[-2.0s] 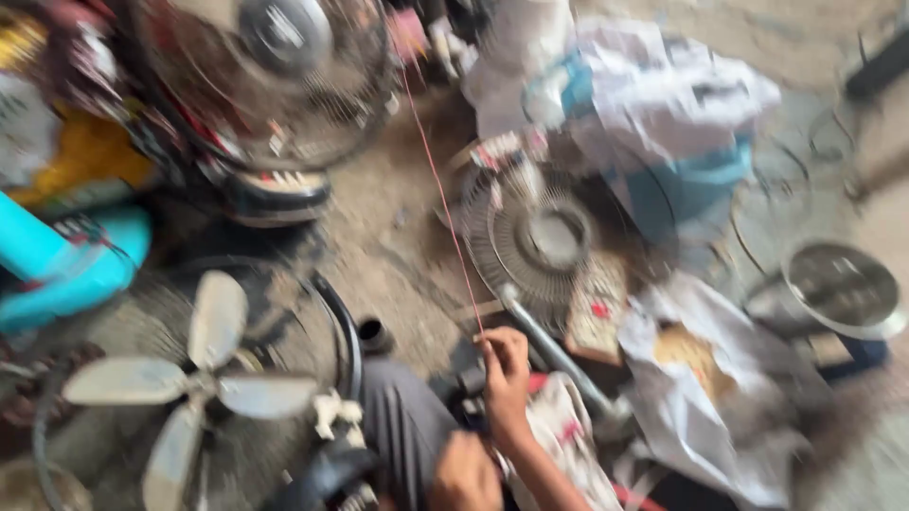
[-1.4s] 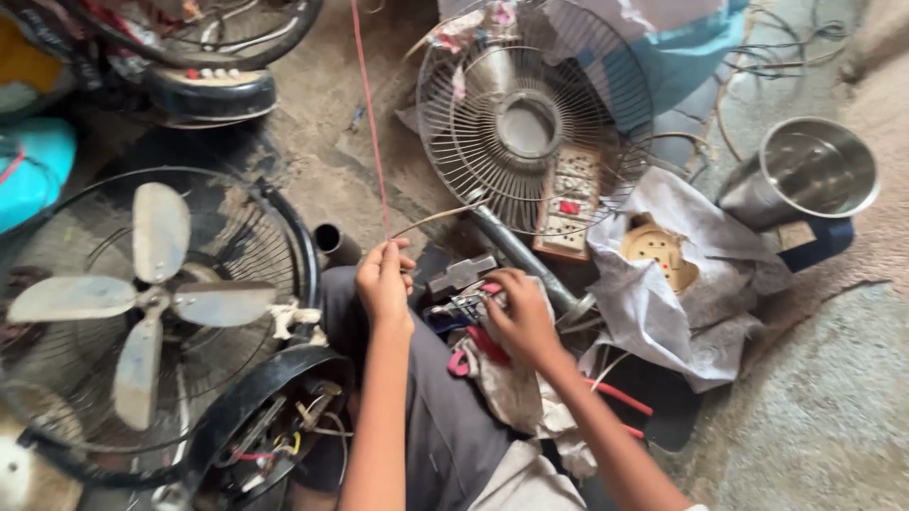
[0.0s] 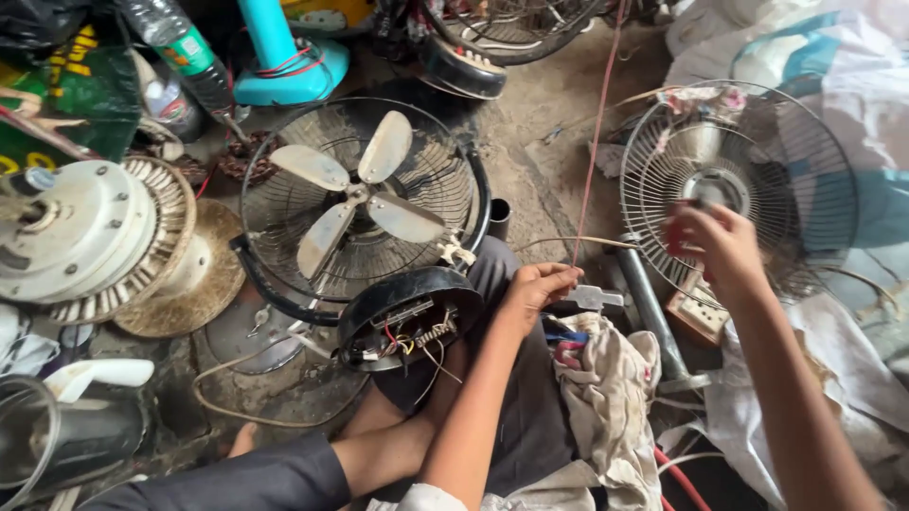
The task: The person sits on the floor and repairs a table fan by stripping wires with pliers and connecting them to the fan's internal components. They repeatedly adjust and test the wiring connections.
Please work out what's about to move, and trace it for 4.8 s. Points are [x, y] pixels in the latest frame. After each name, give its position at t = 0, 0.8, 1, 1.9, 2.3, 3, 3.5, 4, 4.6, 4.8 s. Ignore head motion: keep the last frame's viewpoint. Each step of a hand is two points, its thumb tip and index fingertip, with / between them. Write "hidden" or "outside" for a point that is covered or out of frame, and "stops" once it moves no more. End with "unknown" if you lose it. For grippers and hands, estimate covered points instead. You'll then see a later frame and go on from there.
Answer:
red-handled wire stripping pliers: [687, 233] [608, 235] [604, 238] [603, 252] [605, 254] [535, 380] [476, 411] [474, 417] [480, 416] [486, 408]
long red wire: [598, 131] [598, 119] [595, 125] [594, 131] [532, 170] stops
short piece of wire: hidden hidden hidden hidden [580, 283] [504, 354] [463, 380] stops
left hand: [573, 274]/[577, 276] [567, 274]/[570, 274] [566, 273]/[570, 273] [569, 274]/[572, 273] [580, 286]/[584, 283] [504, 363]/[512, 359] [458, 390]/[466, 379] [461, 393]/[466, 386] stops
right hand: [687, 210]/[674, 210] [604, 253]/[634, 264] [602, 257]/[640, 266] [606, 271]/[625, 272] [615, 269]/[623, 264] [537, 394]/[544, 355] [491, 418]/[501, 385] [486, 424]/[496, 385] [498, 427]/[508, 397] [501, 423]/[510, 396]

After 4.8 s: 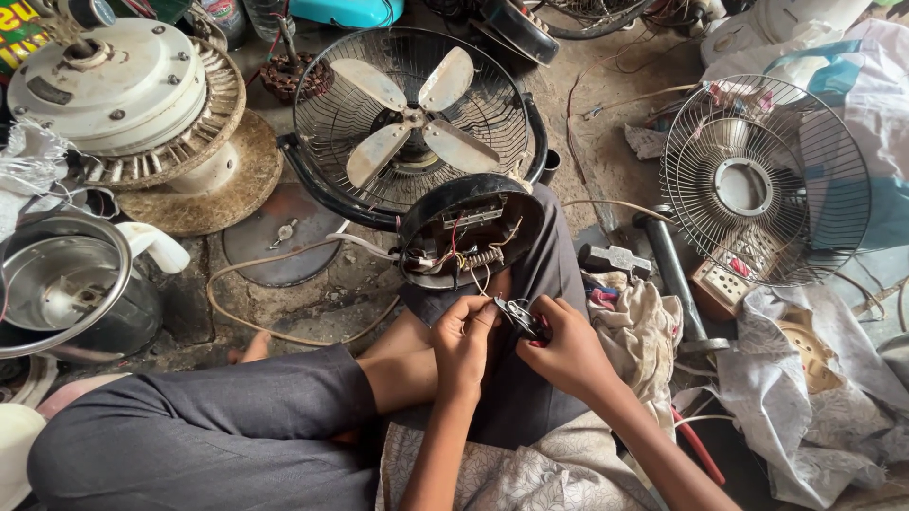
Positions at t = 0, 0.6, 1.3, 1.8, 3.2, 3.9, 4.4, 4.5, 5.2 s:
red-handled wire stripping pliers: [523, 319] [615, 326] [623, 323] stops
short piece of wire: [496, 302] [476, 290] [499, 281] [486, 237] [471, 220] [471, 216] [437, 214] [430, 213] [380, 209]
left hand: [494, 304]/[500, 306] [471, 297]/[474, 289] [488, 269]/[486, 266] [481, 227]/[483, 225] [472, 229]/[473, 220] [470, 226]/[475, 217] [431, 224]/[432, 214] [415, 224]/[417, 216] [393, 224]/[402, 215]
right hand: [526, 344]/[537, 321] [597, 329]/[617, 293] [513, 295]/[515, 281] [497, 252]/[502, 240] [485, 229]/[472, 202] [474, 220]/[476, 200] [471, 216]/[481, 191] [461, 222]/[483, 194] [459, 231]/[490, 207]

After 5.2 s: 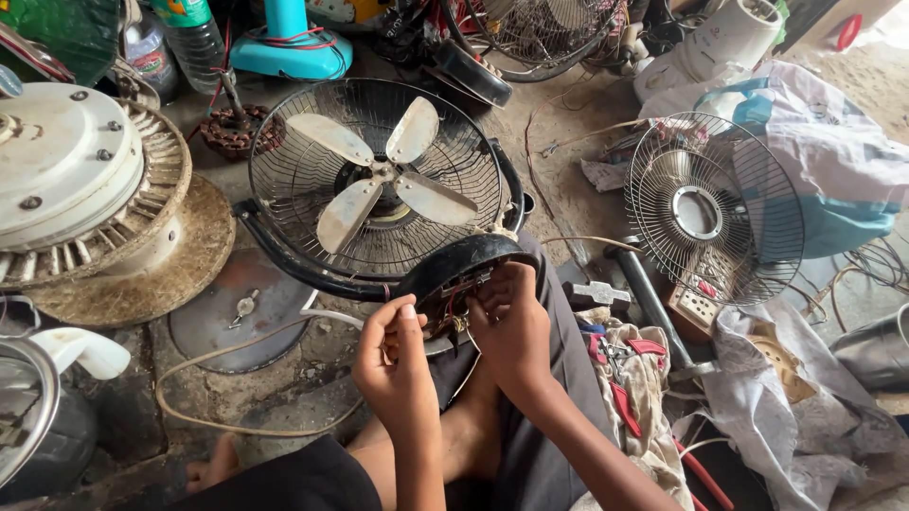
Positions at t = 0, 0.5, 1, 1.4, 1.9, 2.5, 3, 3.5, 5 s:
left hand: [407, 310]/[412, 297] [402, 310]/[409, 298] [400, 308]/[405, 295] [398, 307]/[402, 295] [390, 306]/[394, 294] [388, 305]/[393, 296] [380, 305]/[384, 294] [378, 305]/[384, 296] [485, 287]/[455, 259]
right hand: [467, 301]/[498, 274] [469, 303]/[489, 274] [476, 303]/[477, 285] [480, 296]/[489, 272] [480, 281]/[491, 261] [493, 281]/[490, 278] [499, 281]/[495, 291] [500, 285]/[498, 281] [490, 295]/[494, 320]

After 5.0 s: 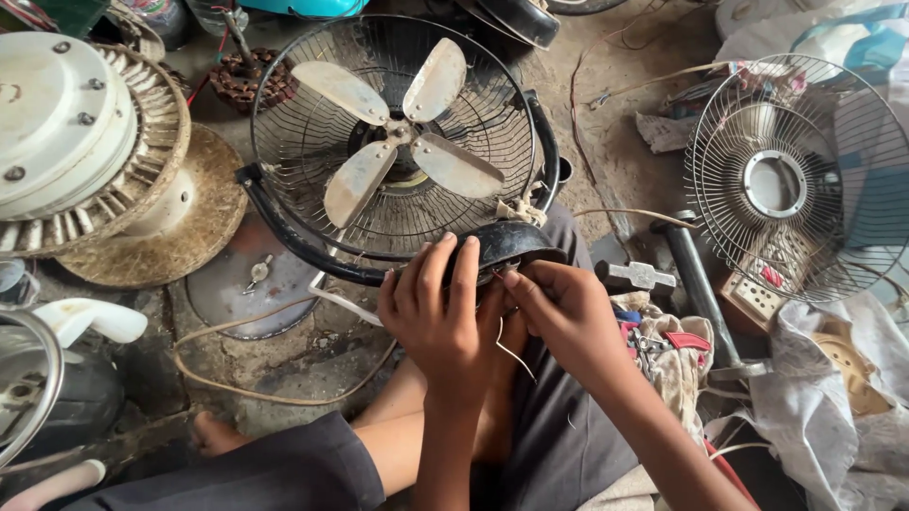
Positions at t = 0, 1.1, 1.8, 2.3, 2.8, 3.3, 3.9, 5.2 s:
black table fan with open base: [408, 176] [423, 165] stops
left hand: [502, 275]/[469, 239] [492, 262]/[481, 237] [473, 299]/[482, 285] [503, 282]/[499, 286] [508, 277]/[498, 291] [503, 290]/[507, 286] [507, 282]/[498, 292] [506, 283]/[506, 294]
right hand: [511, 278]/[513, 306] [497, 290]/[502, 286] [518, 277]/[505, 301] [530, 303]/[516, 326] [514, 327]/[514, 312] [526, 306]/[516, 322] [529, 307]/[535, 294] [526, 311]/[533, 295]

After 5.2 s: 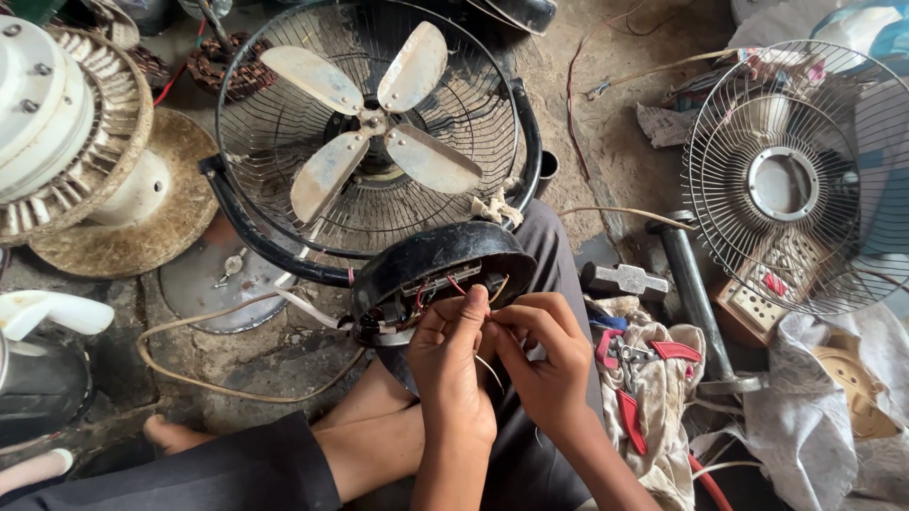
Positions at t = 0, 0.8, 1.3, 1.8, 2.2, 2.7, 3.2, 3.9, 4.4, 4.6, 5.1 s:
short piece of wire: [489, 315] [502, 319] [493, 306] [476, 293] stops
right hand: [493, 324]/[500, 308] [545, 328]/[525, 379] [507, 317]/[505, 308] [491, 295]/[496, 275] [489, 293]/[495, 274] [490, 290]/[495, 274] [488, 286]/[489, 275] [492, 291]/[496, 272] [496, 290]/[491, 270] [501, 289]/[493, 269] [488, 296]/[509, 257]

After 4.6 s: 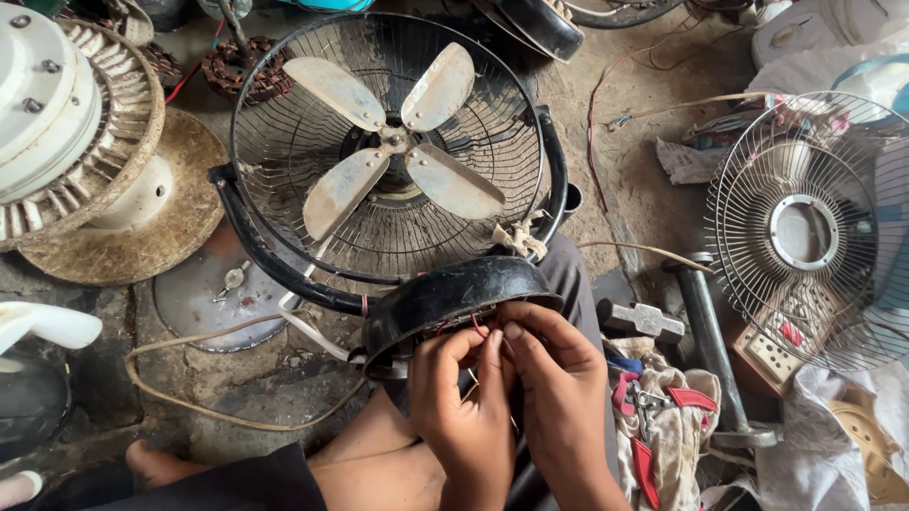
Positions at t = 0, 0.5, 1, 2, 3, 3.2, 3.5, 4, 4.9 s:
black table fan with open base: [402, 190] [402, 190] [402, 190] [402, 190] [415, 196] [413, 195] [417, 193] stops
left hand: [496, 334]/[483, 335] [493, 336]/[480, 334] [496, 338]/[480, 336] [498, 348]/[479, 326] [495, 354]/[480, 341] [497, 359]/[494, 340] [489, 350]/[497, 332] [482, 339]/[498, 332] [492, 335]/[484, 332]
right hand: [519, 331]/[511, 309] [506, 340]/[530, 299] [508, 337]/[520, 306] [513, 304]/[528, 299] [509, 329]/[499, 327] [504, 327]/[496, 333] [505, 326]/[502, 327] [504, 323]/[504, 324] [503, 359]/[506, 363]

